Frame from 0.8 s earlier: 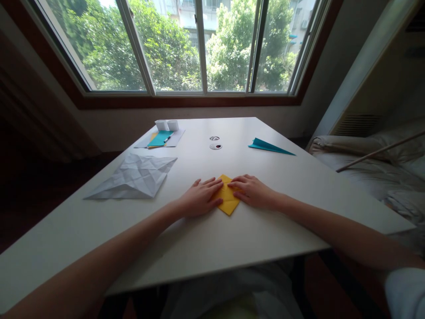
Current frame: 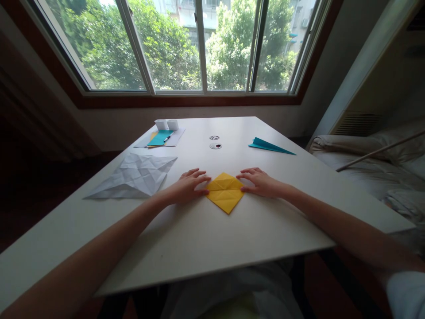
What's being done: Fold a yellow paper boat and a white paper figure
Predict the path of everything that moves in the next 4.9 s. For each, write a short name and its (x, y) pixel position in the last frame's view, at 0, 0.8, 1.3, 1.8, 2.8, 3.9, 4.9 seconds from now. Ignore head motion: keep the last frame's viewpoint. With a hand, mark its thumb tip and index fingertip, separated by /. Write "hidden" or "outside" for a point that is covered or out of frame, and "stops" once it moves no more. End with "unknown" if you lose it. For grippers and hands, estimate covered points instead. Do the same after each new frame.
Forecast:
yellow folded paper: (226, 192) (225, 187) (226, 187) (226, 187) (225, 186) stops
left hand: (209, 191)/(211, 180) (208, 186)/(211, 182) (209, 187)/(209, 188) (210, 189)/(209, 191) (227, 200)/(217, 194) (208, 181)/(210, 179) (203, 194)/(220, 195)
right hand: (241, 189)/(236, 178) (243, 184)/(239, 179) (244, 185)/(241, 184) (246, 186)/(241, 188) (236, 194)/(237, 188) (236, 204)/(226, 199) (235, 195)/(226, 188)

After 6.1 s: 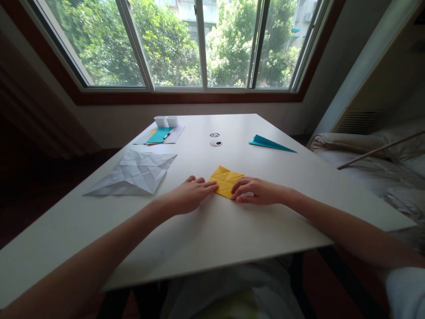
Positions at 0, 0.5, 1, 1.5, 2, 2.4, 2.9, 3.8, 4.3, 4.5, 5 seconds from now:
yellow folded paper: (225, 181) (224, 181) (224, 178) (222, 177) (227, 173) (227, 164) (228, 187) stops
left hand: (201, 193)/(220, 188) (193, 186)/(205, 187) (209, 177)/(207, 179) (211, 181)/(205, 170) (213, 177)/(210, 166) (211, 170)/(208, 167) (207, 190)/(212, 191) (211, 186)/(217, 181) (211, 189)/(225, 189) (213, 192)/(229, 191) (208, 192)/(220, 194)
right hand: (239, 203)/(233, 203) (239, 202)/(233, 202) (238, 204)/(226, 198) (238, 185)/(235, 182) (242, 173)/(237, 171) (246, 169)/(243, 166) (245, 192)/(238, 189) (243, 189)/(238, 185) (241, 186)/(232, 184) (240, 188)/(229, 191) (246, 190)/(239, 193)

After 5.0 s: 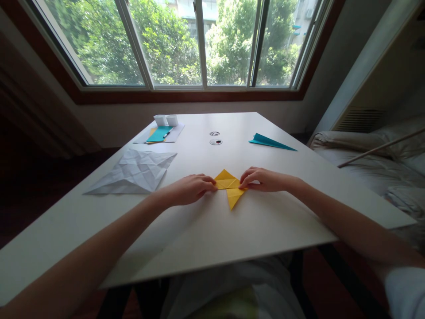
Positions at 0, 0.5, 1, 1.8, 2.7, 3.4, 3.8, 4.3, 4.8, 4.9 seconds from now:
yellow folded paper: (228, 185) (227, 184) (228, 180) (227, 180) (229, 181) (228, 182) (227, 182) (225, 179) stops
left hand: (208, 190)/(220, 192) (206, 184)/(211, 187) (216, 191)/(223, 191) (219, 194)/(230, 190) (219, 195)/(231, 190) (223, 191)/(226, 187) (222, 188)/(221, 188) (216, 185)/(220, 186) (224, 176)/(225, 181) (225, 174)/(227, 176)
right hand: (246, 188)/(239, 191) (247, 196)/(241, 190) (244, 183)/(235, 178) (238, 182)/(226, 177) (247, 187)/(236, 180) (242, 187)/(232, 183) (241, 180)/(230, 171) (237, 188)/(235, 191) (232, 188)/(225, 180) (231, 185)/(226, 174)

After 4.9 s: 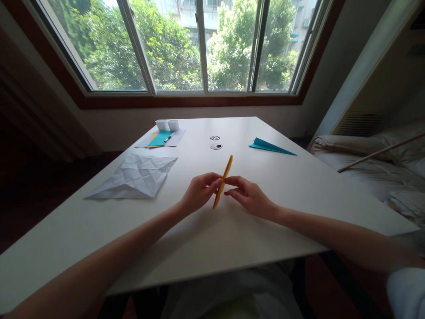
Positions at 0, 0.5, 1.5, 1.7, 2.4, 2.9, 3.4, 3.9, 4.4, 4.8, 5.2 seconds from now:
yellow folded paper: (223, 183) (225, 181) (225, 188) (228, 188) (222, 187) (227, 187) (224, 196) stops
left hand: (224, 181)/(225, 183) (226, 180)/(225, 174) (224, 186)/(223, 171) (225, 186)/(223, 168) (219, 183)/(220, 174) (223, 182)/(218, 177) (215, 203)/(220, 193) (218, 190)/(224, 183) (220, 193)/(225, 185) (226, 206)/(224, 181) (224, 207)/(223, 181)
right hand: (230, 192)/(224, 181) (226, 192)/(225, 176) (229, 189)/(224, 180) (232, 182)/(228, 177) (231, 186)/(226, 181) (233, 178)/(230, 176) (237, 199)/(230, 195) (232, 190)/(225, 184) (232, 189)/(226, 184) (229, 204)/(225, 184) (229, 204)/(226, 188)

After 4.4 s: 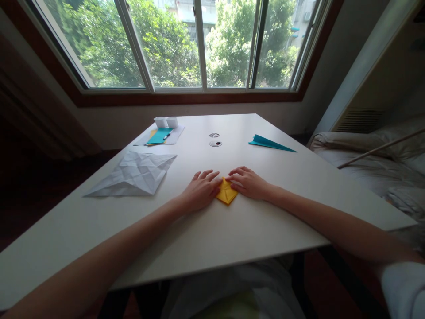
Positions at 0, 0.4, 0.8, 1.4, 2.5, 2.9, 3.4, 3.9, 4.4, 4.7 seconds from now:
left hand: (219, 189)/(224, 181) (226, 202)/(223, 177) (224, 202)/(223, 177) (216, 190)/(220, 190) (216, 184)/(221, 181) (219, 189)/(227, 189) (216, 189)/(225, 189) (210, 191)/(213, 193) (208, 187)/(214, 177) (208, 189)/(214, 188)
right hand: (232, 185)/(226, 180) (229, 199)/(224, 180) (229, 200)/(225, 184) (233, 197)/(228, 189) (234, 182)/(225, 175) (233, 184)/(223, 179) (233, 185)/(229, 186) stops

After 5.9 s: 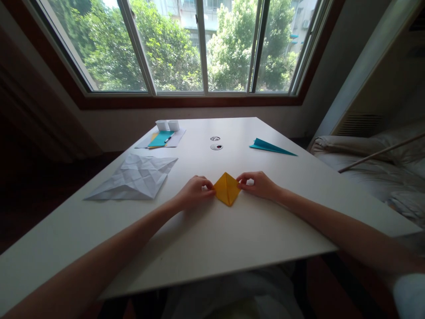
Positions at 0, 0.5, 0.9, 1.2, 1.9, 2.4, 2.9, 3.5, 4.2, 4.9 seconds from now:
left hand: (215, 191)/(214, 192) (216, 192)/(217, 192) (216, 192)/(218, 193) (216, 194)/(226, 198) (212, 205)/(233, 203) (210, 208)/(231, 202) (213, 199)/(228, 196) (224, 186)/(228, 179) (231, 186)/(228, 180) (231, 188)/(228, 183)
right hand: (240, 185)/(237, 183) (241, 189)/(237, 190) (240, 195)/(235, 192) (240, 195)/(236, 197) (240, 196)/(232, 195) (242, 196)/(237, 196) (235, 194)/(233, 190) (238, 192)/(235, 191) (233, 192)/(230, 180) (232, 194)/(230, 179)

